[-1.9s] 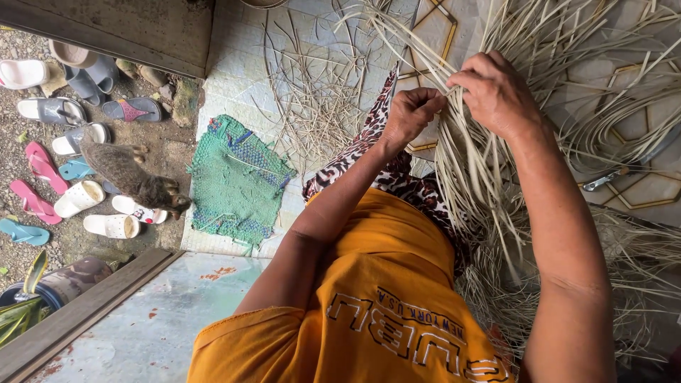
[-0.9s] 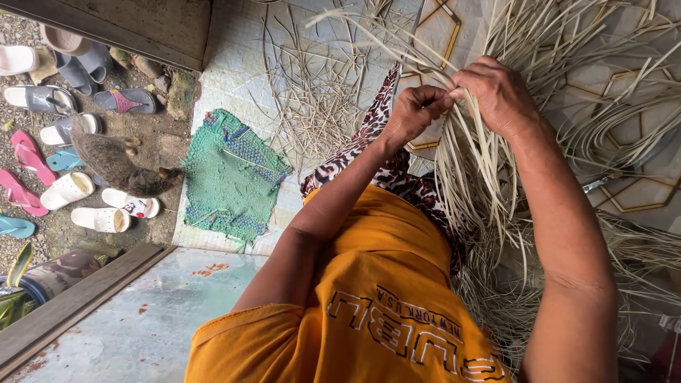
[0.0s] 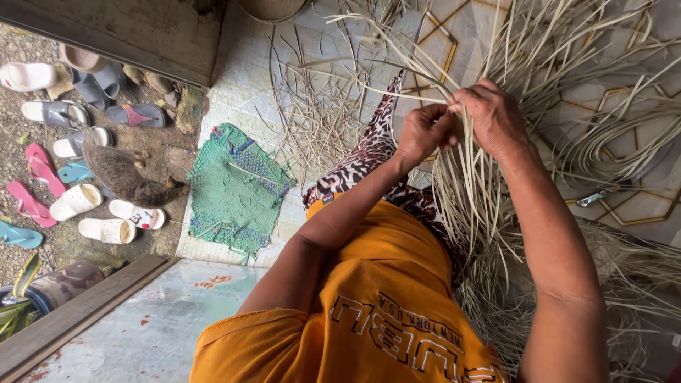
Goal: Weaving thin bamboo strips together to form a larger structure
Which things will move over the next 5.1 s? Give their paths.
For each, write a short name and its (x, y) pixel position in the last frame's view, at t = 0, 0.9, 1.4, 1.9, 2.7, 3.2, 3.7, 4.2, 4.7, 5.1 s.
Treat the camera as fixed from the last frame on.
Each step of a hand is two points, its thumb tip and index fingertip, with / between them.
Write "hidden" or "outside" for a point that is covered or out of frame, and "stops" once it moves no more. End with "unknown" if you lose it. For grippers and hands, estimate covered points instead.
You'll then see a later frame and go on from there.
left hand: (449, 113)/(456, 121) (453, 108)/(457, 117) (451, 100)/(456, 115) (454, 109)/(454, 111) (458, 103)/(453, 121) (453, 110)/(451, 122) (451, 103)/(448, 120) (459, 115)/(456, 124) (456, 115)/(460, 118) (464, 107)/(460, 123)
right hand: (456, 108)/(461, 106) (465, 96)/(458, 99) (467, 103)/(459, 107) (467, 93)/(463, 92) (468, 99)/(459, 98) (465, 104)/(459, 95) (468, 110)/(464, 110) (468, 97)/(462, 96) (469, 103)/(470, 100) (504, 106)/(496, 102)

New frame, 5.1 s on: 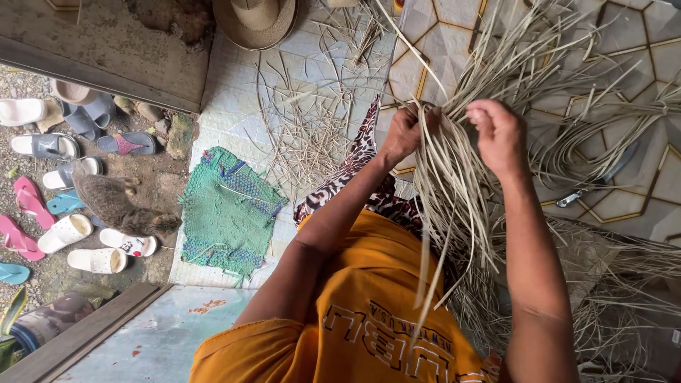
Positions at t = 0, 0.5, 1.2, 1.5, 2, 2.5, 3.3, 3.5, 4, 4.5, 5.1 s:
bundle of partly woven bamboo strips: (449, 126) (442, 128) (450, 134) (444, 127) (440, 128) (449, 128) (446, 132) (446, 133) (447, 143) (445, 145) (454, 146)
left hand: (440, 113)/(438, 128) (424, 83)/(421, 92) (429, 127)/(429, 133) (420, 117)/(418, 124) (419, 120)/(418, 126) (429, 119)/(431, 126) (434, 129)/(430, 131) (436, 133)/(432, 136) (436, 142)/(432, 142) (430, 139)/(430, 143) (409, 128)/(407, 141)
right hand: (479, 110)/(470, 106) (441, 151)/(453, 164) (455, 155)/(480, 123) (439, 181)/(443, 152) (431, 183)/(431, 156) (456, 150)/(456, 145) (445, 140)/(451, 138) (444, 141)/(451, 140) (452, 139)/(453, 147) (436, 111)/(430, 113) (442, 169)/(477, 131)

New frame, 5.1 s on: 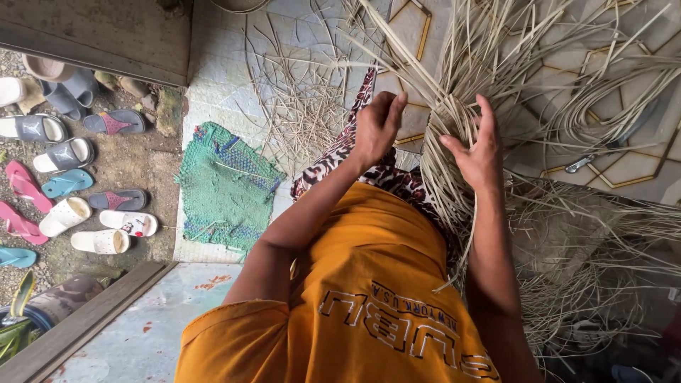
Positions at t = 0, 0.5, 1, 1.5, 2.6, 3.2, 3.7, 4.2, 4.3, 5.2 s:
bundle of partly woven bamboo strips: (455, 115) (450, 114) (440, 118) (440, 123) (446, 129) (449, 122) (456, 121) (454, 119) (455, 120) (467, 128)
left hand: (404, 97)/(404, 111) (409, 100)/(407, 97) (412, 127)/(422, 126) (430, 123)/(432, 127) (434, 126)/(438, 125) (431, 125)/(439, 119) (439, 125)/(444, 124) (438, 125)/(442, 126) (446, 127)/(444, 127) (451, 134)/(452, 133)
right hand: (442, 140)/(480, 97) (455, 138)/(479, 102) (451, 138)/(470, 104) (433, 120)/(430, 114) (440, 110)/(441, 107) (446, 145)/(447, 146) (438, 142)/(450, 148) (436, 143)/(446, 149) (436, 144)/(442, 148) (477, 139)/(466, 140)

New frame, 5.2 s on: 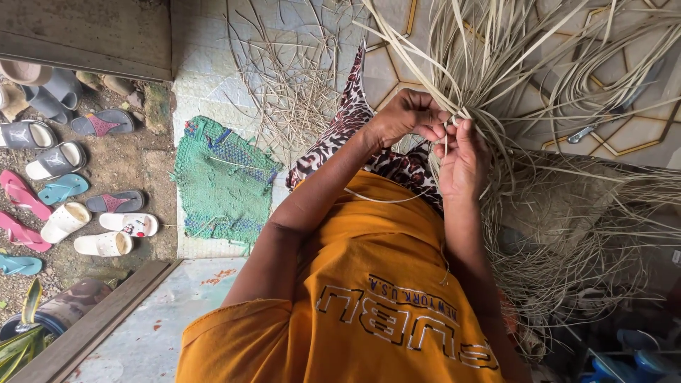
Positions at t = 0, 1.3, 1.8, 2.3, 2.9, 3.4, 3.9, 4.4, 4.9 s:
bundle of partly woven bamboo strips: (460, 110) (468, 110) (473, 115) (469, 121) (465, 120) (462, 114) stops
left hand: (443, 117)/(444, 116) (460, 117)/(460, 121) (456, 123)/(456, 125) (457, 136)/(459, 138) (445, 126)/(457, 127) (455, 132)/(464, 123) (462, 126)/(464, 131) (466, 128)/(465, 128) (453, 127)/(457, 120)
right hand: (470, 120)/(459, 122) (454, 129)/(477, 114) (402, 148)/(402, 139) (454, 117)/(448, 117) (460, 137)/(460, 123) (466, 118)/(466, 118) (491, 107)/(488, 112) (484, 99)/(481, 113) (436, 147)/(438, 147)

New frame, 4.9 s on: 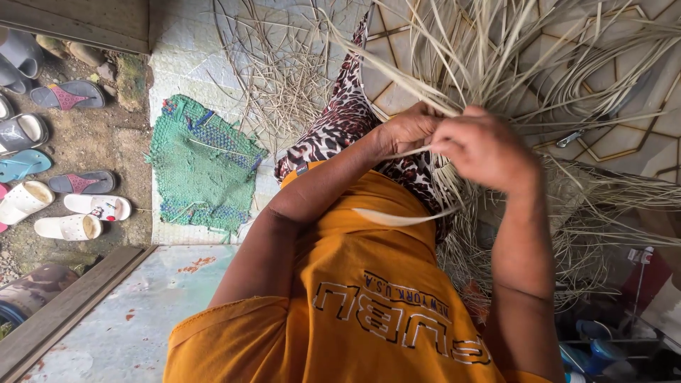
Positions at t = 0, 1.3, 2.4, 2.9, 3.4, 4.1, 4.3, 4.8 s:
bundle of partly woven bamboo strips: (466, 115) (460, 118) (471, 119) (473, 128) (487, 127) (476, 123) stops
left hand: (453, 127)/(456, 120) (455, 133)/(460, 125) (454, 129)/(459, 131) (454, 129)/(460, 123) (477, 132)/(475, 135) (473, 130)/(468, 135) (475, 127)/(464, 139) (464, 128)/(463, 129)
right hand: (440, 147)/(442, 147) (453, 119)/(455, 110) (453, 153)/(447, 150) (477, 212)/(476, 217) (483, 149)/(487, 136) (487, 128)/(479, 134) (489, 128)/(478, 133) (496, 132)/(489, 133)

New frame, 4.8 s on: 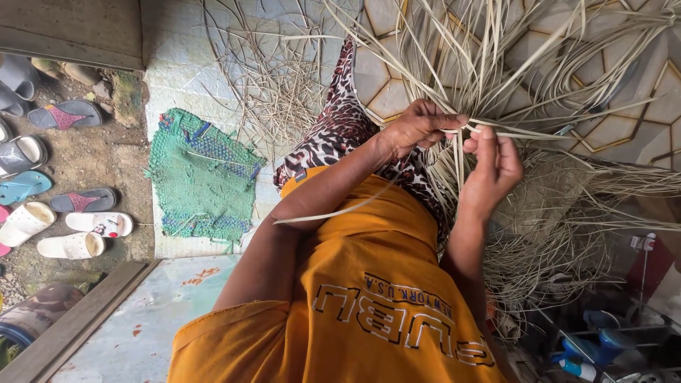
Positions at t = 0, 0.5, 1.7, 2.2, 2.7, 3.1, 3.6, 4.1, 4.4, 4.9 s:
bundle of partly woven bamboo strips: (466, 119) (465, 124) (457, 131) (458, 124) (459, 123) (459, 129) (462, 134) stops
left hand: (457, 126)/(456, 127) (457, 126)/(456, 126) (441, 141)/(450, 137) (441, 132)/(447, 134) (444, 126)/(452, 128) (450, 125)/(449, 132) (453, 137)/(450, 148) (443, 138)/(448, 144) (453, 142)/(442, 155) (447, 136)/(443, 149)
right hand: (488, 129)/(481, 130) (398, 154)/(396, 147) (438, 82)/(443, 90) (467, 151)/(463, 152) (476, 142)/(459, 134) (476, 139)/(471, 136) (407, 152)/(410, 151) (419, 216)/(406, 196) (439, 121)/(447, 110) (463, 152)/(454, 147)

